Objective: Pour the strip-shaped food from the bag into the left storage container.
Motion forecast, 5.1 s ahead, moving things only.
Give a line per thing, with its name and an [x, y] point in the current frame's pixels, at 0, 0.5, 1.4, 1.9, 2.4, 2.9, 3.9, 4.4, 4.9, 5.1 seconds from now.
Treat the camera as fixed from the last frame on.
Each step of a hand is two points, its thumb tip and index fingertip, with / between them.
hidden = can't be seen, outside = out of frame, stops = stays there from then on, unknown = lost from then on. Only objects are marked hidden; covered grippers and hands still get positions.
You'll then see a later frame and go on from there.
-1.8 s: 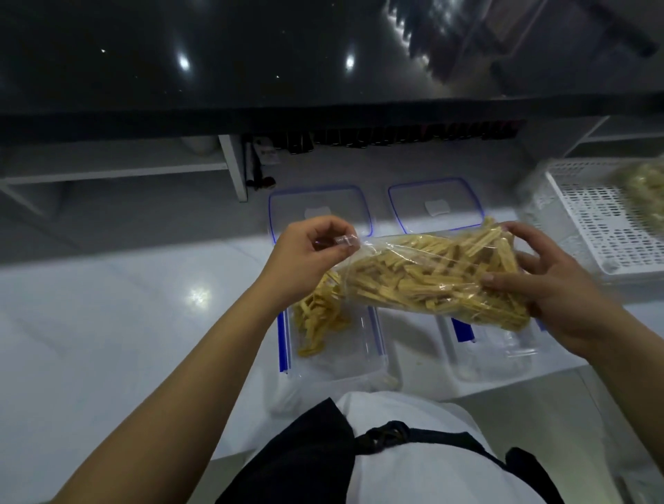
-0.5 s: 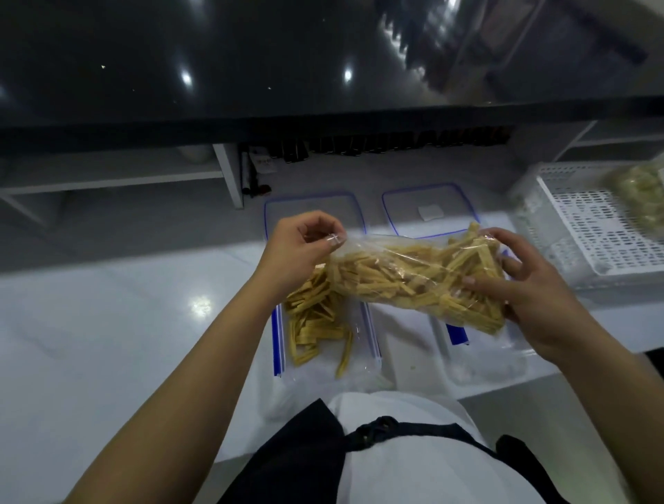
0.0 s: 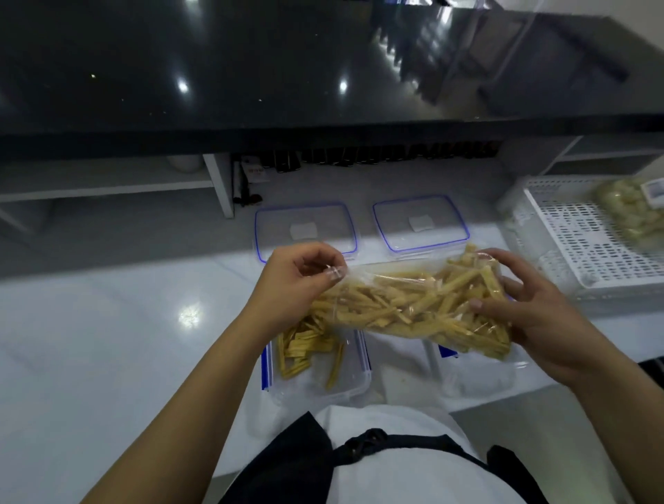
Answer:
clear plastic bag for yellow food strips: [417, 301] [418, 302] [423, 296] [421, 298] [414, 305] [423, 308] [414, 317] [402, 306] [401, 278] [392, 276]
left hand: [339, 272]/[343, 270] [333, 279]/[341, 274] [339, 273]/[345, 270] [334, 280]/[341, 277] [325, 289]/[331, 286] [334, 298]/[341, 295] [314, 315]/[317, 313] [308, 303]/[310, 300] [307, 299]/[310, 293] [302, 295]/[306, 291]
right hand: [473, 310]/[470, 255] [471, 307]/[469, 254] [476, 298]/[470, 245] [468, 301]/[468, 247] [468, 309]/[465, 255] [495, 317]/[481, 252] [470, 314]/[461, 258] [473, 266]/[465, 256] [480, 224]/[468, 214] [488, 203]/[473, 197]

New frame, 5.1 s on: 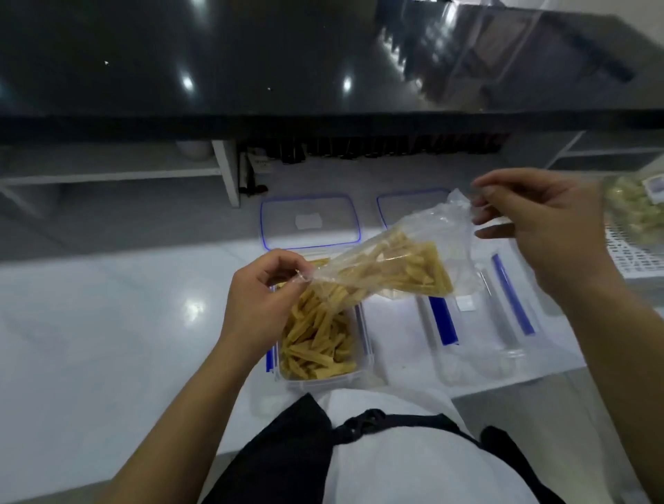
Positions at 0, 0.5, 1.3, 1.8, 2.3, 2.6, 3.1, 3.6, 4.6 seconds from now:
clear plastic bag for yellow food strips: [396, 258] [371, 293] [365, 292] [397, 252] [392, 250] [391, 249] [381, 254] [380, 255] [385, 300]
left hand: [308, 277]/[312, 272] [305, 289]/[313, 286] [303, 286]/[310, 283] [309, 279]/[313, 275] [300, 279]/[305, 274] [295, 280]/[299, 273] [297, 289]/[299, 275] [290, 309]/[294, 295] [286, 331]/[295, 326]
right hand: [491, 186]/[477, 180] [436, 283]/[436, 258] [405, 287]/[404, 288] [449, 200]/[440, 190] [452, 195]/[440, 183] [449, 195]/[435, 183] [427, 194]/[409, 184] [419, 191]/[404, 177] [431, 230]/[420, 223]

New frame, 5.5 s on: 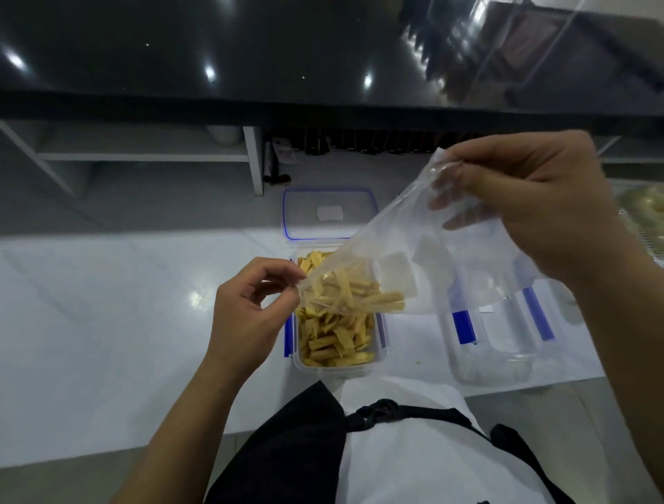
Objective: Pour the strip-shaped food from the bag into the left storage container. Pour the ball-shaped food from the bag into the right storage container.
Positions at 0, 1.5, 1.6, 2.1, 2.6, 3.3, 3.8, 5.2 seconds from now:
clear plastic bag for yellow food strips: [420, 255] [427, 300] [434, 294] [515, 306] [639, 318] outside [609, 241] [619, 237]
clear barcode-labelled bag for pale food balls: [645, 213] [645, 213] [645, 213] [645, 213] [645, 213] [645, 213] [645, 213] outside
left hand: [295, 285]/[304, 276] [329, 304]/[335, 266] [337, 310]/[339, 266] [413, 287]/[426, 209] [542, 245]/[559, 244] outside [592, 225]/[563, 241] [635, 264]/[644, 230]
right hand: [451, 166]/[435, 153] [498, 249]/[496, 249] [514, 244]/[511, 241] [597, 271]/[608, 256] outside outside [644, 256]/[630, 279] outside

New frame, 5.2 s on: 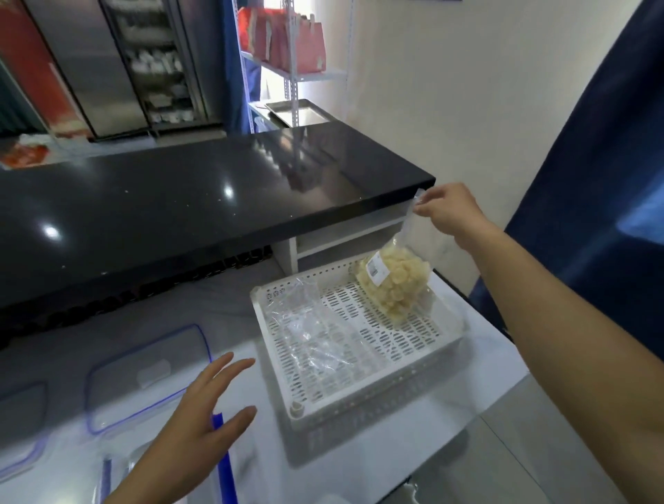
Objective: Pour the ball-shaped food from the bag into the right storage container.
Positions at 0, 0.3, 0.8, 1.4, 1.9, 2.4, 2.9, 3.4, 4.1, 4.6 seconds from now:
clear barcode-labelled bag for pale food balls: [397, 268] [382, 244] [201, 377] [158, 380] [248, 415] [310, 489] outside [323, 503] [318, 491] [320, 502]
left hand: [257, 409]/[258, 362] [221, 322]/[232, 277] [152, 289]/[185, 159] [71, 357]/[82, 343] [36, 384]/[69, 362] [92, 449]/[113, 434] [107, 466]/[114, 467] [115, 464]/[119, 460] [126, 449]/[135, 443] [114, 465]/[121, 461]
right hand: [410, 207]/[411, 206] [359, 175]/[356, 177] [165, 273]/[140, 279] [138, 343]/[134, 272] outside/[211, 448] outside/[260, 486] outside outside outside/[263, 502] outside

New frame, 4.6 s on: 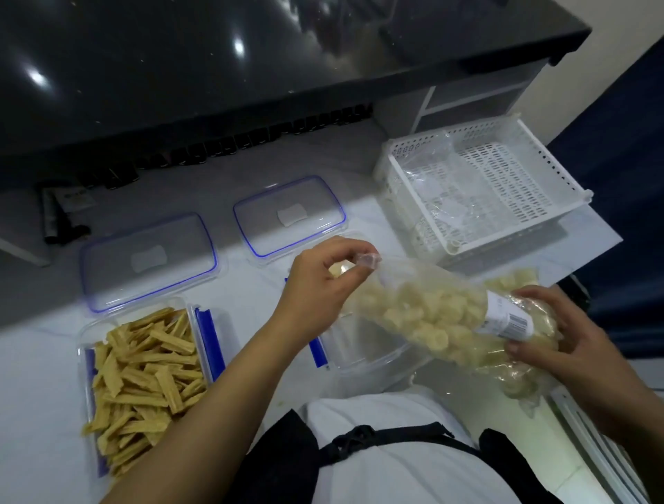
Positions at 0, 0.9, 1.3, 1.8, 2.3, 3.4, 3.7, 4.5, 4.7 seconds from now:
clear barcode-labelled bag for pale food balls: [454, 317] [454, 320] [450, 322] [447, 314] [407, 306] [394, 301] [394, 289] [388, 279] [393, 278]
left hand: [374, 258]/[378, 257] [375, 263]/[377, 260] [367, 266]/[368, 266] [349, 262]/[353, 260] [321, 275]/[326, 274] [316, 279]/[322, 276] [317, 290]/[326, 287] [317, 290]/[322, 283] [316, 289]/[320, 283]
right hand: [511, 356]/[511, 298] [511, 356]/[515, 293] [533, 366]/[508, 295] [509, 338]/[508, 282] [443, 314]/[452, 261] [457, 273]/[448, 271] [453, 239]/[447, 232] [440, 235]/[434, 228] [454, 279]/[455, 253]

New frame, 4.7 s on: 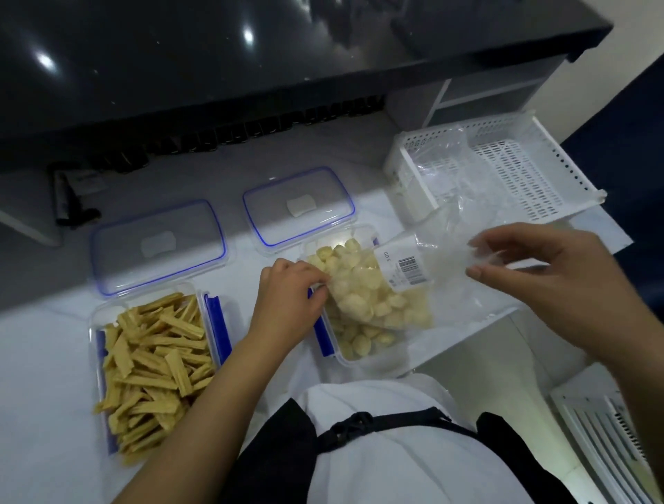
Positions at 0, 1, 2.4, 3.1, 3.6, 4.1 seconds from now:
clear barcode-labelled bag for pale food balls: [405, 270] [387, 252] [363, 260] [367, 275] [374, 279] [369, 284]
left hand: [325, 279]/[329, 274] [361, 310]/[347, 247] [338, 276]/[334, 251] [330, 292]/[343, 273] [364, 298]/[373, 274] [347, 291]/[354, 279]
right hand: [469, 272]/[470, 246] [407, 283]/[407, 238] [380, 286]/[375, 243] [389, 270]/[369, 266] [382, 301]/[363, 261] [391, 284]/[379, 278]

